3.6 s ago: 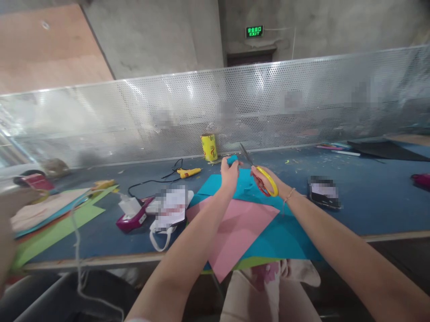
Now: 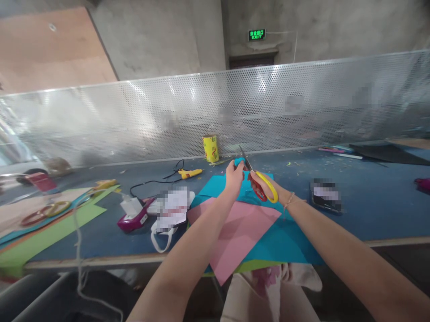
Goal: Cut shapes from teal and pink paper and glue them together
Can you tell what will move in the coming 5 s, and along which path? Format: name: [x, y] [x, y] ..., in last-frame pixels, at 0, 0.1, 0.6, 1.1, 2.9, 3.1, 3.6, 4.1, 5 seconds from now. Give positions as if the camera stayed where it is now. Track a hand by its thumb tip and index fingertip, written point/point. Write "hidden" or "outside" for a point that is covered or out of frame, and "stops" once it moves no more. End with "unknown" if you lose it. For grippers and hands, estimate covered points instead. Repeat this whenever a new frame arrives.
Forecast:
yellow and red scissors: [256, 177] [256, 177] [256, 177] [273, 168] [257, 178] [257, 179] [257, 178] [256, 178] [260, 178]
right hand: [250, 171]/[252, 182] [250, 171]/[252, 182] [250, 170]/[251, 182] [265, 162]/[269, 171] [250, 174]/[253, 181] stops

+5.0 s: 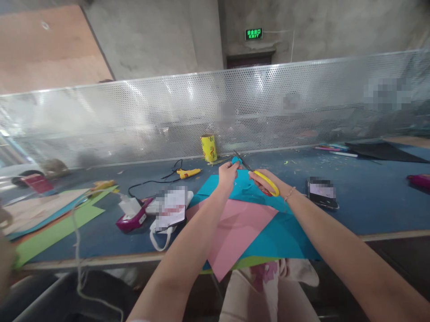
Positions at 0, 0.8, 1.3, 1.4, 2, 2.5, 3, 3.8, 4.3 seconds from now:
yellow and red scissors: [257, 176] [259, 177] [258, 176] [258, 176] [258, 177] [258, 176] [258, 173] [262, 166] [262, 165]
small teal paper piece: [236, 161] [237, 161] [237, 160] [237, 161] [236, 160] [234, 159] [239, 161] [251, 169] [250, 171]
left hand: [241, 161]/[239, 168] [242, 162]/[239, 167] [241, 162]/[238, 167] [241, 162]/[238, 167] [241, 162]/[238, 167] [237, 159]/[235, 166] [243, 166]/[238, 168] [255, 173]/[249, 178] [253, 174]/[248, 173]
right hand: [247, 173]/[251, 181] [249, 174]/[256, 180] [248, 174]/[254, 181] [248, 175]/[255, 181] [247, 174]/[257, 181] [248, 173]/[257, 181] [250, 170]/[255, 179] [252, 171]/[255, 166] [253, 169]/[257, 166]

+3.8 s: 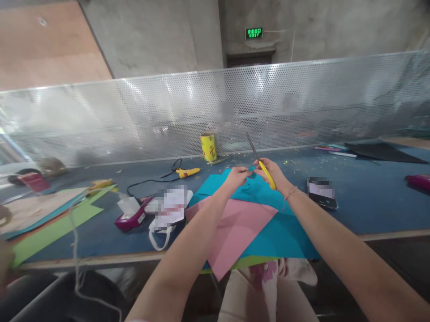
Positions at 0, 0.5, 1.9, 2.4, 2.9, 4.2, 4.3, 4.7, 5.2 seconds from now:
yellow and red scissors: [261, 165] [262, 165] [263, 164] [257, 175] stops
small teal paper piece: [251, 169] [250, 171] [242, 163] [237, 160] stops
left hand: [255, 173]/[249, 178] [253, 173]/[247, 173] [245, 164]/[242, 168] [241, 160]/[237, 166] [239, 159]/[239, 165] [241, 161]/[239, 166] [241, 161]/[239, 167] [240, 161]/[239, 167] [237, 160]/[236, 166]
right hand: [252, 170]/[255, 165] [253, 169]/[256, 165] [252, 167]/[256, 165] [247, 171]/[253, 179] [246, 170]/[247, 180] [245, 170]/[252, 184] stops

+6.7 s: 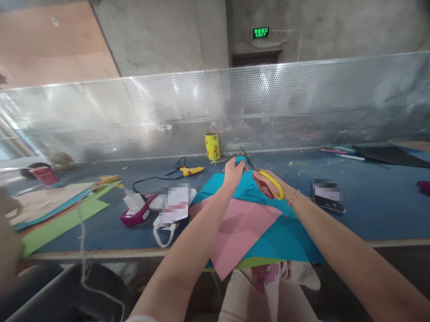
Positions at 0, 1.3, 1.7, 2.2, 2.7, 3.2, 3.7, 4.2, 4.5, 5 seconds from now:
right hand: [252, 171]/[258, 184] [252, 176]/[262, 181] [253, 175]/[264, 183] [254, 179]/[264, 182] [257, 181]/[267, 183] [256, 176]/[265, 183] stops

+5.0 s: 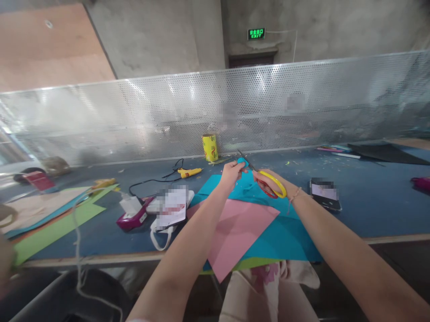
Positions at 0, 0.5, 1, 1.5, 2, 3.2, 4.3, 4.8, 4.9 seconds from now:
small teal paper piece: [243, 162] [243, 163] [241, 164] [242, 164] [242, 164] [243, 166] [252, 172] [253, 176] [253, 177]
left hand: [246, 163]/[241, 170] [246, 163]/[240, 169] [244, 166]/[239, 171] [245, 168]/[240, 172] [245, 168]/[241, 171] [250, 168]/[245, 171] [254, 171]/[251, 175] [253, 183]/[253, 184] [253, 182]/[253, 183]

